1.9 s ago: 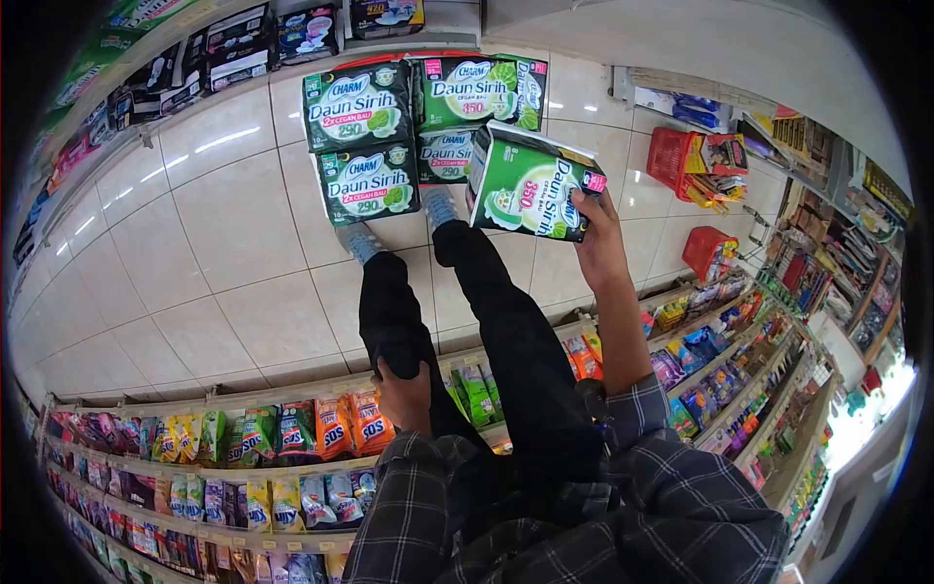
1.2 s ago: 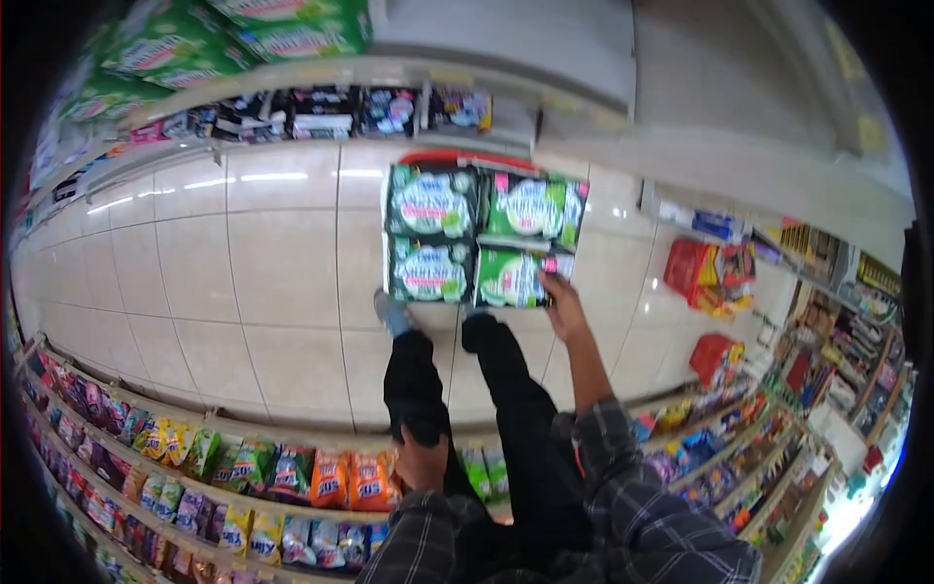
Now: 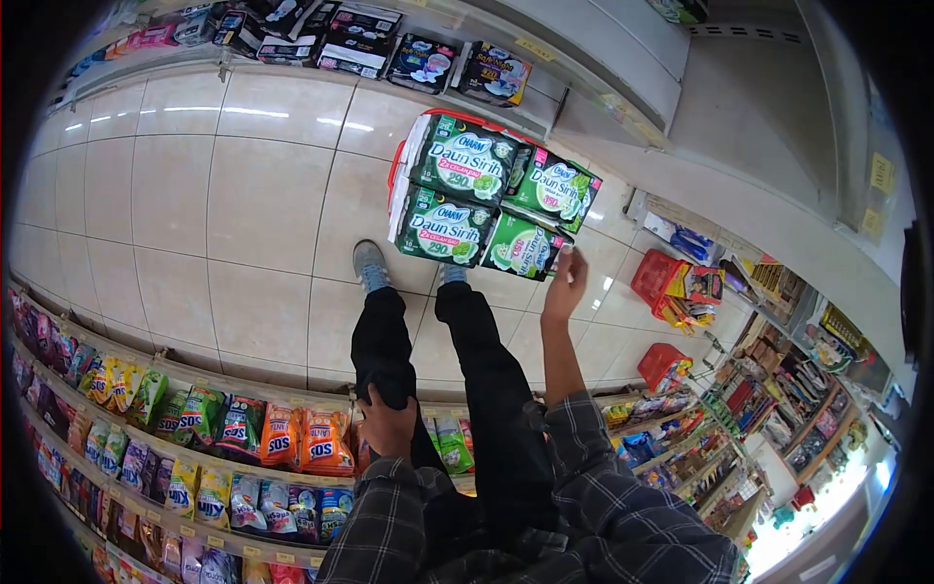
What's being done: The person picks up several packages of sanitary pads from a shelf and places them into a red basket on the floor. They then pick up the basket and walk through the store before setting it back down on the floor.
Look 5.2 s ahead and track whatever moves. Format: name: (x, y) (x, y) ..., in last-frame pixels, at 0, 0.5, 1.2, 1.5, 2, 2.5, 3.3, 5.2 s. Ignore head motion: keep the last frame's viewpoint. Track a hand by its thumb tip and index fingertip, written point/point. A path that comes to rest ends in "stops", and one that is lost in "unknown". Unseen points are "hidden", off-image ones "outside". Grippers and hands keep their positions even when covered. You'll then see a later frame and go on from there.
dark green Charm Daun Sirih 290 pad pack: (677, 9) outside (658, 97) (615, 260) (614, 224) (606, 211) stops
left hand: (410, 401)/(367, 386) (407, 393)/(365, 384) (422, 398)/(378, 386) stops
right hand: (563, 251)/(571, 248) outside (673, 116)/(716, 86) (653, 278)/(637, 261) (613, 231)/(648, 232) (588, 217)/(631, 219) (598, 298)/(589, 302) (318, 415)/(315, 405)

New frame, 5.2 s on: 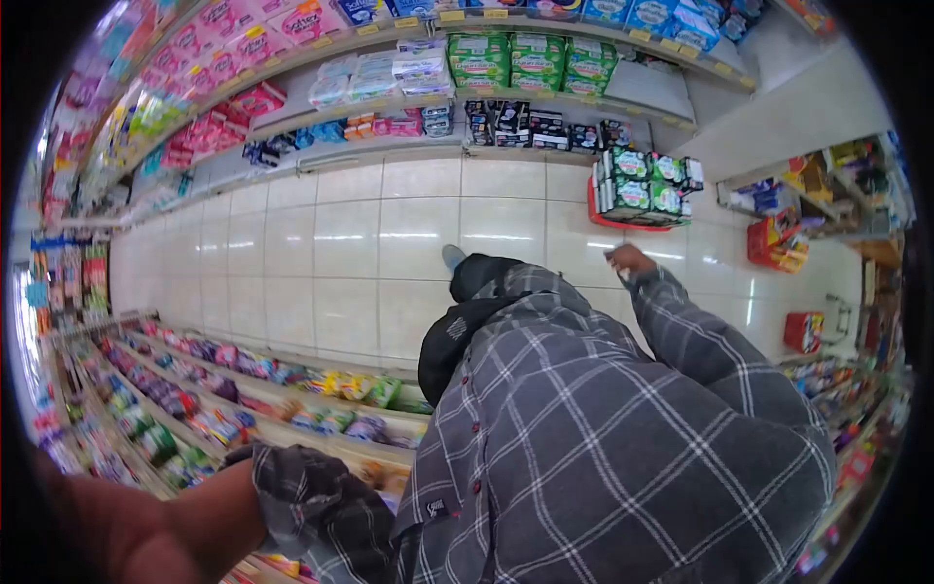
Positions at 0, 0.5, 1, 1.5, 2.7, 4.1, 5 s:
right hand: (605, 262)/(601, 262) (339, 230)/(349, 232) (370, 325)/(377, 321) (232, 219)/(241, 218) (133, 249)/(136, 248) (102, 245)/(105, 241) (92, 279)/(93, 276)

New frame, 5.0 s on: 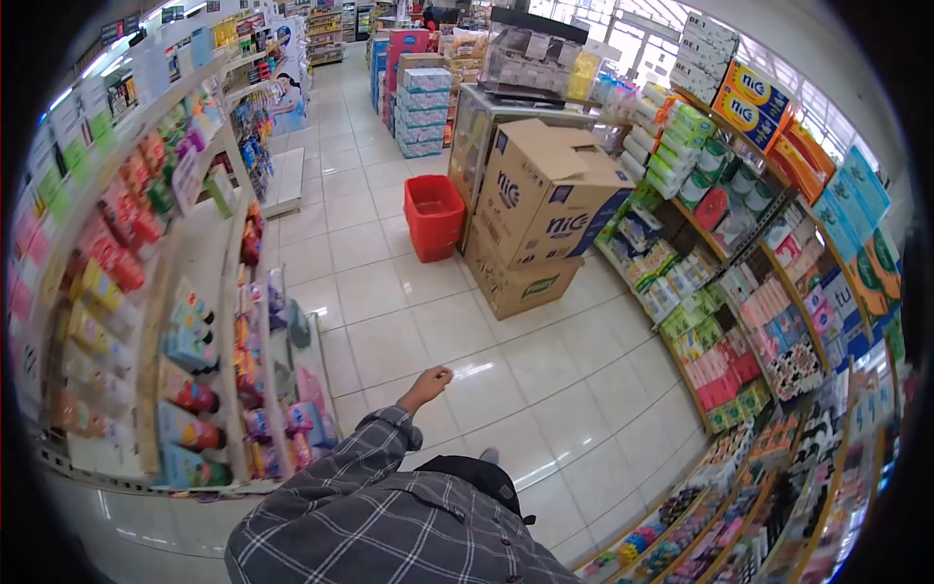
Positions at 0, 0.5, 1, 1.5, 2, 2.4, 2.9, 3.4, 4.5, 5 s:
empty red shopping basket: (433, 215) (433, 215) (433, 215) (433, 215) (437, 217) (436, 213) (437, 219) (435, 216) (429, 196) (391, 239)
left hand: (449, 380)/(448, 382) (415, 424)/(412, 427) (404, 311)/(405, 316) (420, 295)/(421, 303) (451, 234)/(455, 246) (462, 233)/(469, 243) (463, 242)/(471, 249) (461, 236)/(465, 246) (491, 285)/(486, 290) (508, 323)/(507, 321)
right hand: (517, 548)/(528, 549) (577, 375)/(580, 377) (498, 255)/(500, 261) (458, 214)/(460, 214) (441, 218)/(439, 218) (426, 180)/(416, 173) (415, 174)/(421, 173) (434, 190)/(436, 192) (433, 190)/(436, 190) (400, 216)/(405, 218)

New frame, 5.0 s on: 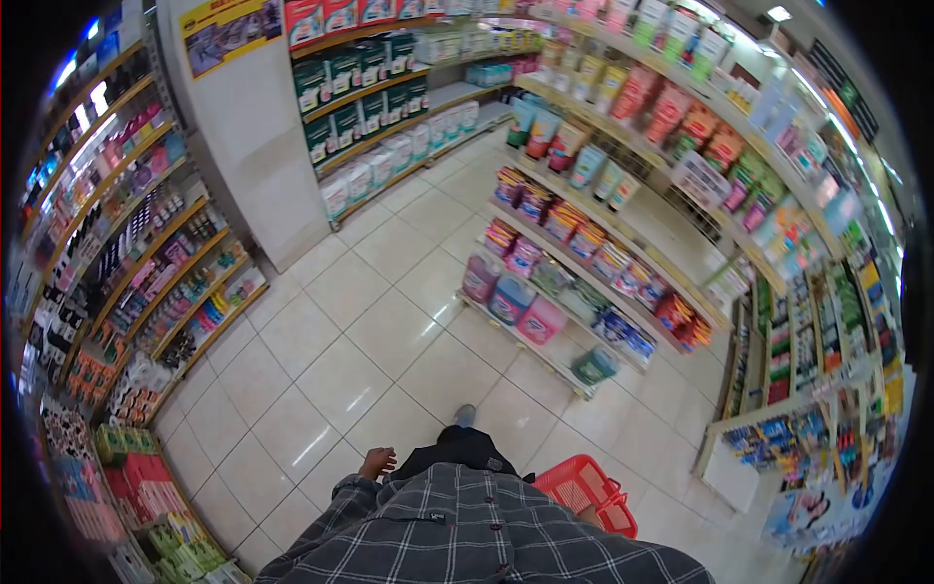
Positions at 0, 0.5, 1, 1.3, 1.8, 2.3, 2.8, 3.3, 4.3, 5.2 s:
empty red shopping basket: (584, 499) (520, 350) (433, 277) (403, 209) (427, 140) (485, 89) (524, 64) (564, 58) (600, 50) (609, 48)
left hand: (393, 448)/(395, 456) (319, 376)/(323, 381) (310, 330)/(314, 337) (274, 253)/(277, 259) (358, 160)/(359, 167) (388, 144)/(388, 152) (520, 58)/(522, 62) (549, 45)/(549, 48) (582, 44)/(579, 43) (595, 43)/(592, 42)
right hand: (593, 497)/(587, 507) (533, 328)/(527, 338) (447, 256)/(443, 260) (416, 190)/(412, 194) (430, 125)/(428, 132) (490, 76)/(483, 83) (534, 55)/(527, 60) (585, 62)/(588, 62) (617, 54)/(619, 57) (624, 53)/(626, 55)

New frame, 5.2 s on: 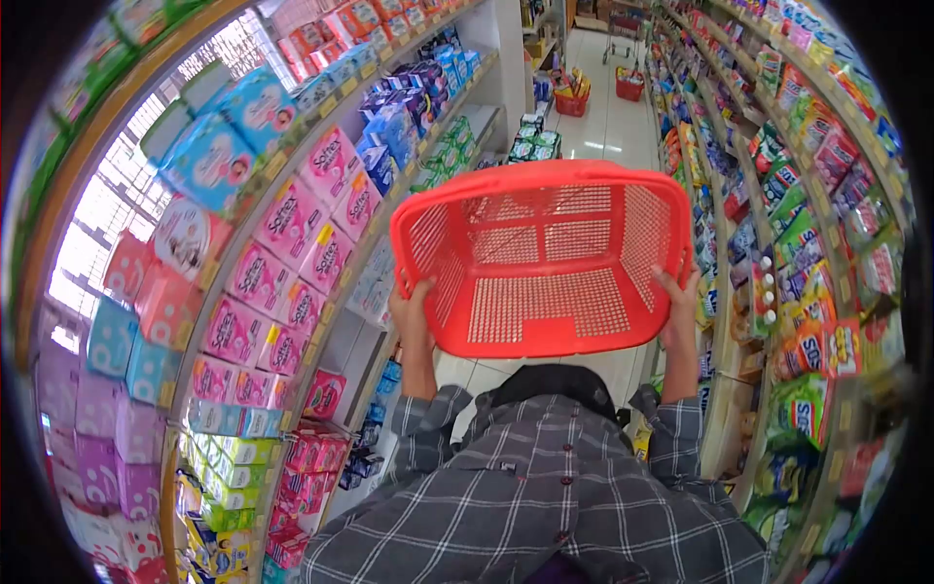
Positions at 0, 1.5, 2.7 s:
empty red shopping basket: (541, 260) (535, 223) (513, 255)
left hand: (430, 279)/(415, 263) (563, 280)/(559, 292) (607, 226)/(596, 251)
right hand: (662, 268)/(673, 251) (553, 190)/(546, 191) (542, 229)/(541, 229)

